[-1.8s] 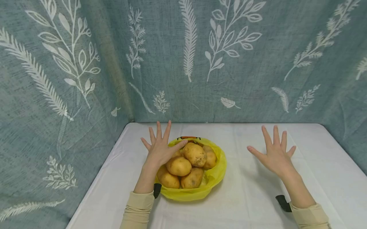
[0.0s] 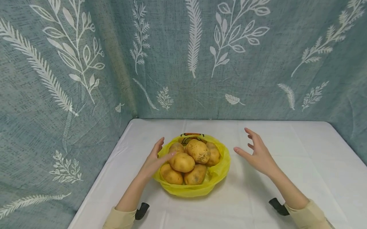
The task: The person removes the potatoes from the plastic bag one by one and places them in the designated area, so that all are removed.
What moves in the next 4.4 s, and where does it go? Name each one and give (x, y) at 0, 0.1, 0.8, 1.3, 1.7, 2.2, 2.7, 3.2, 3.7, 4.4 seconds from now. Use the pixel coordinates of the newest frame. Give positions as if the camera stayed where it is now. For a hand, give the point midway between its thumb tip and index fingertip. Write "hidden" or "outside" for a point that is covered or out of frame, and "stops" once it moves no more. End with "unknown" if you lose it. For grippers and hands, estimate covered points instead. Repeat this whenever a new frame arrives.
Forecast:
round potato with dark speckles: (198, 151) (198, 151) (198, 151) (198, 151) (198, 150) (198, 150) (198, 150) (203, 144) (213, 137) (231, 132)
left hand: (162, 143) (162, 146) (165, 164) (166, 168) stops
right hand: (231, 137) (228, 137) (208, 141) (198, 145) (194, 148) (193, 149) (193, 149) (198, 144) (207, 136) (224, 132)

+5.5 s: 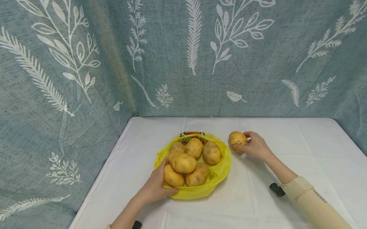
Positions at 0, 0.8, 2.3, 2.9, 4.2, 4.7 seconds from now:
right hand: (230, 139) (232, 138) (218, 133) (201, 140) (179, 158) (178, 160)

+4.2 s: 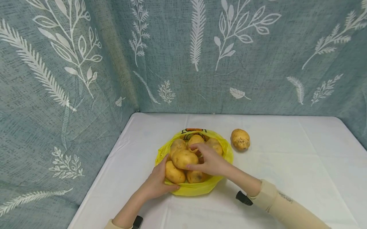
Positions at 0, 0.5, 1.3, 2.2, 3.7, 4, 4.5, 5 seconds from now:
smooth oval yellow potato: (185, 160) (185, 159) (191, 156) (218, 141) (262, 135) (263, 137) (261, 139) (261, 140)
right hand: (181, 155) (179, 157) (184, 154) (211, 140) (255, 135) (255, 136) (253, 138) (253, 139)

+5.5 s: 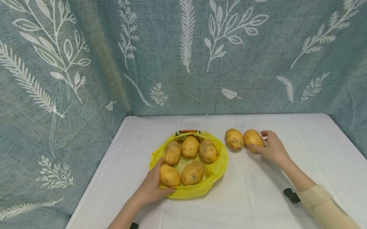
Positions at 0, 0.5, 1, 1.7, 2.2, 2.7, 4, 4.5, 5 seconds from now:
plump potato with grayish patches: (208, 151) (208, 151) (208, 151) (208, 151) (208, 151) (208, 151) (207, 151) (212, 146) (222, 143)
right hand: (246, 137) (247, 136) (239, 134) (213, 138) (201, 144) (199, 147) (200, 149) (203, 145) (214, 142)

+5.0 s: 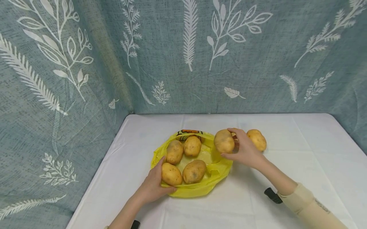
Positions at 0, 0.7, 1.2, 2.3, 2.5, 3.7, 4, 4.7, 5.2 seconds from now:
plump potato with grayish patches: (224, 142) (248, 137) (266, 134) (280, 143) (279, 143) stops
right hand: (216, 141) (240, 136) (258, 133) (270, 140) (269, 141) (268, 141) (269, 138) (255, 134) (227, 137)

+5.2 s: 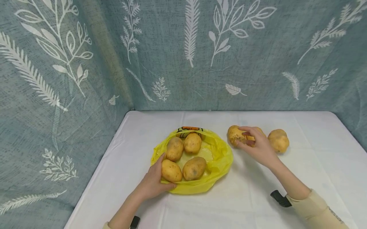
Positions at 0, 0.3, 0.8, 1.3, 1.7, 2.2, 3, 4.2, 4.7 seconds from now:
long potato with a gray spot: (194, 169) (194, 169) (194, 169) (194, 169) (194, 169) (195, 169) (208, 154) (251, 141) (266, 139)
right hand: (228, 135) (211, 139) (193, 152) (187, 161) (187, 165) (187, 166) (201, 151) (243, 139) (257, 138)

